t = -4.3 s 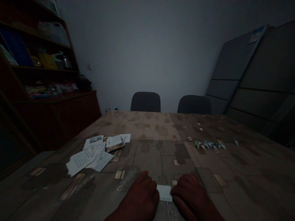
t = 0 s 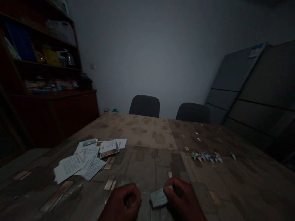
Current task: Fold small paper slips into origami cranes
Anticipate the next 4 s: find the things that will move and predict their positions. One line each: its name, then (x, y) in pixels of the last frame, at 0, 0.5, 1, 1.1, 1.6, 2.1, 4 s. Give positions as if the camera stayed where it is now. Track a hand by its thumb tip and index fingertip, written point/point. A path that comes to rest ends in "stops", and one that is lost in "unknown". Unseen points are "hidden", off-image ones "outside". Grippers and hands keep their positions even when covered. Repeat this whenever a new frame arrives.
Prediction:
small printed paper slip: (159, 198) (158, 206) (156, 215) (163, 198) (155, 210) (152, 203) (153, 214)

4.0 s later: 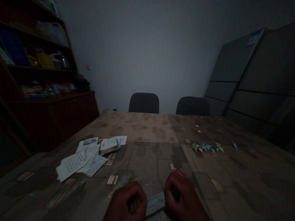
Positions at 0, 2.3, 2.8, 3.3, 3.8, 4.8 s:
left hand: (143, 202)/(143, 209) (153, 206)/(151, 182) (146, 196)/(147, 173) (145, 199)/(145, 173) (137, 211)/(153, 206) (145, 204)/(145, 208)
right hand: (171, 192)/(167, 194) (162, 208)/(165, 210) (160, 206)/(157, 196) (168, 203)/(154, 194) (165, 206)/(159, 209) (163, 202)/(163, 203)

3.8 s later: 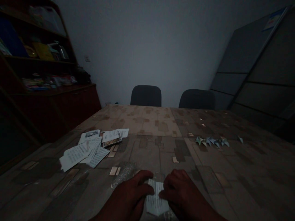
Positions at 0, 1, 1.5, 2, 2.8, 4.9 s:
small printed paper slip: (157, 198) (156, 191) stops
left hand: (139, 200)/(156, 196) (147, 194)/(147, 198) (147, 189)/(147, 193) (146, 189)/(146, 193) (150, 193)/(152, 198) unknown
right hand: (167, 196)/(161, 199) (165, 193)/(166, 194) (164, 190)/(166, 191) (163, 186)/(166, 191) (164, 186)/(166, 190) (163, 200)/(164, 200)

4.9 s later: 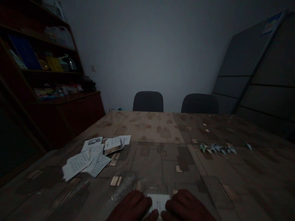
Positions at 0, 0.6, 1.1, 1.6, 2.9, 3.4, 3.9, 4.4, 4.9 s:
small printed paper slip: (159, 203) (159, 202) (159, 201) (156, 189) (150, 195) (152, 200) (153, 215) (153, 220) (153, 220)

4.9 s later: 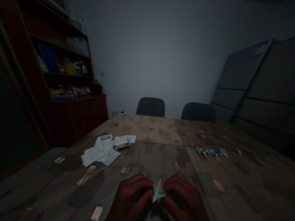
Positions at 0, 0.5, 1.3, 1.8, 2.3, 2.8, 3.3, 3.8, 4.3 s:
left hand: (151, 190)/(157, 194) (153, 193)/(159, 198) (157, 197)/(160, 200) (156, 202)/(156, 203) (156, 196)/(149, 197) (154, 195)/(152, 204) (147, 195)/(149, 198) (147, 197)/(148, 200) (152, 190)/(152, 195)
right hand: (166, 193)/(163, 197) (164, 195)/(161, 200) (164, 193)/(165, 199) (162, 191)/(164, 196) (160, 189)/(163, 197) (159, 195)/(157, 197) (167, 187)/(164, 188) (165, 190)/(162, 190) (162, 189)/(161, 194)

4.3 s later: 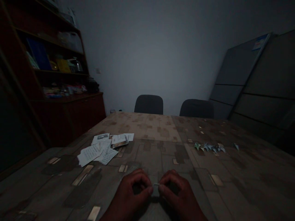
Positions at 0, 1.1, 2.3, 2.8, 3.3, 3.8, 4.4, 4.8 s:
small printed paper slip: (156, 185) (158, 196) (148, 188) (152, 188) (154, 195) (155, 193) (156, 188) (157, 193)
left hand: (150, 187)/(150, 193) (152, 187)/(153, 192) (147, 177)/(143, 182) (150, 183)/(148, 182) (149, 189)/(150, 192) (150, 190)/(151, 197) (153, 185)/(152, 190) (154, 189)/(153, 199)
right hand: (160, 186)/(160, 191) (161, 186)/(161, 192) (162, 189)/(158, 185) (164, 187)/(159, 190) (160, 190)/(158, 188) (159, 191)/(157, 192) (161, 184)/(162, 189) (159, 186)/(160, 193)

